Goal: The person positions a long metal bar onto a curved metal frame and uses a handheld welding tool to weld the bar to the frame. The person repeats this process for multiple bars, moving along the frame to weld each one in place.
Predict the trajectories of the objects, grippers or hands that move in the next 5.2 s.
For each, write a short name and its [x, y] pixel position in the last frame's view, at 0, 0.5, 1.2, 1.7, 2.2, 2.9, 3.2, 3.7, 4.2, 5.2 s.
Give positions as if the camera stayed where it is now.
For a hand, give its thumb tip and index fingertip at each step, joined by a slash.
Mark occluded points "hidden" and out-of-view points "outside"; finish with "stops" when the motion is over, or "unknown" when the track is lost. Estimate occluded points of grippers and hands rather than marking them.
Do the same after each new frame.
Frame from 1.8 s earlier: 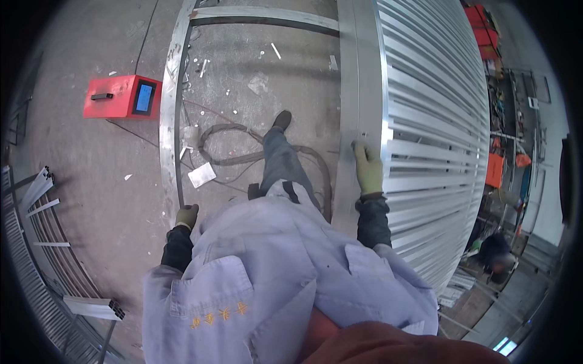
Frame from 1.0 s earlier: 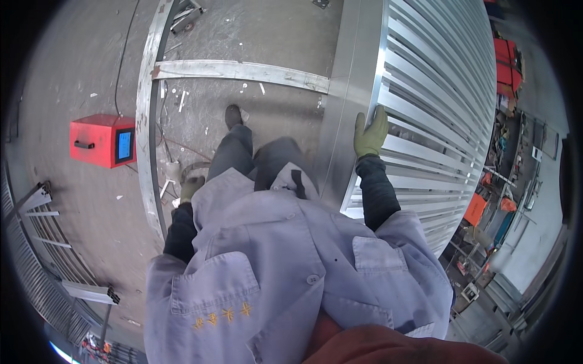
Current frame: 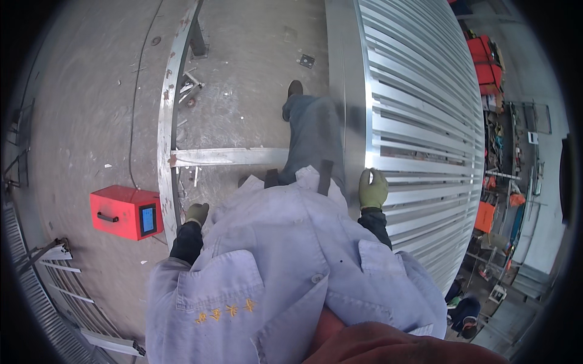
left hand: [207, 204]/[203, 208] [241, 117]/[237, 122] [214, 82]/[209, 97] [229, 55]/[223, 66] outside/[208, 1] outside outside outside outside outside
right hand: [367, 172]/[371, 169] [344, 13]/[351, 10] outside outside outside outside outside outside outside outside

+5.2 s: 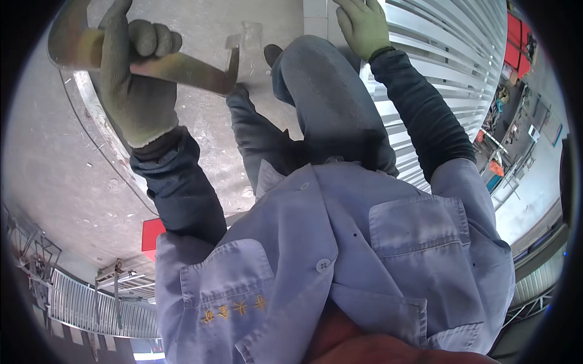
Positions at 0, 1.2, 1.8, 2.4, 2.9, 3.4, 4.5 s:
brass-colored metal clamp with long screw: [173, 68] [385, 74] [273, 96] [196, 126] [209, 131] [223, 177] [155, 128]
left hand: [114, 37]/outside [403, 105]/[399, 86] [305, 126]/[302, 107] [204, 131]/[200, 118] [223, 132]/[221, 122] [233, 178]/[231, 172] [164, 129]/[158, 123]
right hand: [345, 14]/outside [518, 133]/[514, 67] [352, 66]/[365, 47] [359, 67]/[375, 51] [358, 71]/[373, 52] [362, 65]/[376, 47] [348, 47]/[368, 28]

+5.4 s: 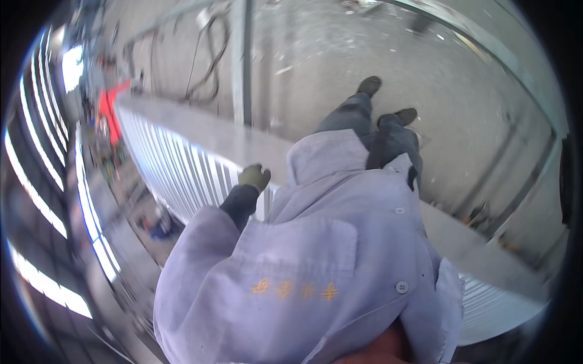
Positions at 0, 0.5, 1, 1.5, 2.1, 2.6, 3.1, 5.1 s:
brass-colored metal clamp with long screw: [461, 135] [461, 150] hidden hidden hidden hidden hidden [160, 90]
left hand: [268, 170]/[260, 167] [262, 167]/[256, 175] [270, 169]/[260, 178] [261, 161]/[252, 172] [265, 160]/[259, 168] [267, 155]/[266, 162] [260, 130]/[265, 135] [158, 103]/[164, 102]
right hand: [418, 219]/[421, 219] [456, 140]/[458, 141] [419, 98]/[428, 105] [364, 45]/[377, 47] [212, 63]/[238, 55] [173, 75]/[193, 60] [194, 54]/[206, 46] [152, 49]/[158, 44]

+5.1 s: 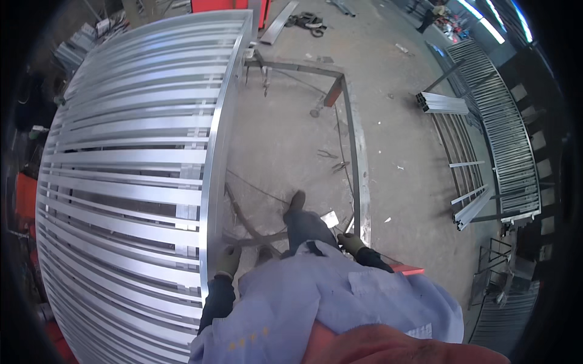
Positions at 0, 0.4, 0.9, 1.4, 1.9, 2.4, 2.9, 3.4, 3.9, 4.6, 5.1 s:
brass-colored metal clamp with long screw: [260, 240] [257, 221] [342, 124] [332, 90] [334, 78] [332, 64] hidden hidden hidden hidden hidden
silver handheld welding gun: [265, 77] [265, 77] [265, 77] [265, 77] [265, 77] [264, 80] [268, 55] [280, 26] [268, 14] outside outside
left hand: [239, 248]/[237, 249] [243, 209]/[241, 213] [260, 124]/[256, 128] [260, 62]/[256, 66] [276, 74]/[259, 79] [268, 81]/[264, 84] [275, 56]/[271, 57] [294, 22]/[292, 23] [263, 15]/[259, 12] [241, 43]/[236, 37] [245, 40]/[238, 35]
right hand: [338, 238]/[338, 244] [330, 198]/[332, 202] [339, 116]/[339, 123] [326, 83]/[328, 91] [329, 74]/[331, 80] [327, 59]/[329, 65] [312, 48]/[313, 53] [288, 29]/[278, 25] [269, 18]/[268, 20] [271, 1]/[272, 2] outside

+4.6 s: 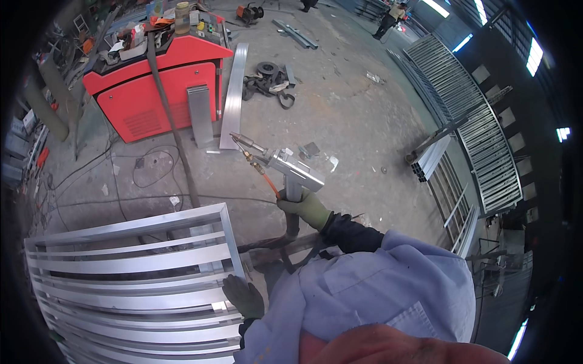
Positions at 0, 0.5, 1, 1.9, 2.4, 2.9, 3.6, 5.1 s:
silver handheld welding gun: [291, 170] [263, 139] [201, 135] [184, 171] [184, 179] [182, 183] [178, 185] [174, 186]
left hand: [249, 285]/[235, 278] [253, 282]/[238, 275] [250, 285]/[238, 277] [247, 273]/[241, 277] [250, 248]/[258, 251] [242, 245]/[249, 245] [258, 279]/[266, 277] [266, 308]/[273, 303]
right hand: [280, 204]/[278, 199] [260, 182]/[258, 180] [210, 167]/[207, 167] [198, 188]/[192, 187] [196, 197]/[194, 196] [196, 201]/[189, 197] [192, 199]/[188, 197] [191, 195]/[187, 191]

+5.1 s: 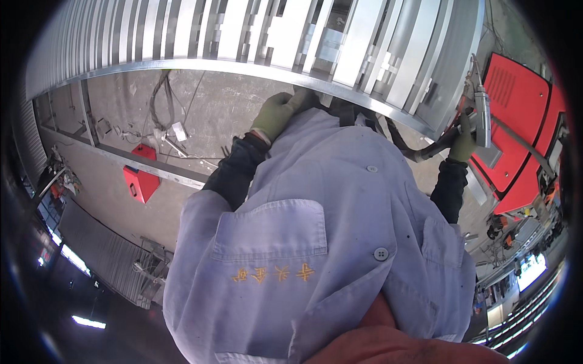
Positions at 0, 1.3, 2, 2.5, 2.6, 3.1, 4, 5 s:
silver handheld welding gun: [481, 113] [478, 112] [447, 109] [425, 96] [423, 92] [402, 89] [388, 90] [370, 80]
left hand: [299, 96]/[296, 102] [305, 76]/[314, 93] [257, 11]/[255, 17] [275, 82]/[263, 66] [273, 87]/[264, 68] [271, 83]/[271, 69] [269, 81]/[267, 68] [287, 77]/[301, 72]
right hand: [463, 117]/[466, 114] [460, 116]/[463, 109] [427, 106]/[422, 101] [400, 92]/[403, 86] [398, 91]/[401, 85] [381, 93]/[385, 85] [369, 92]/[374, 79] [354, 87]/[363, 68]

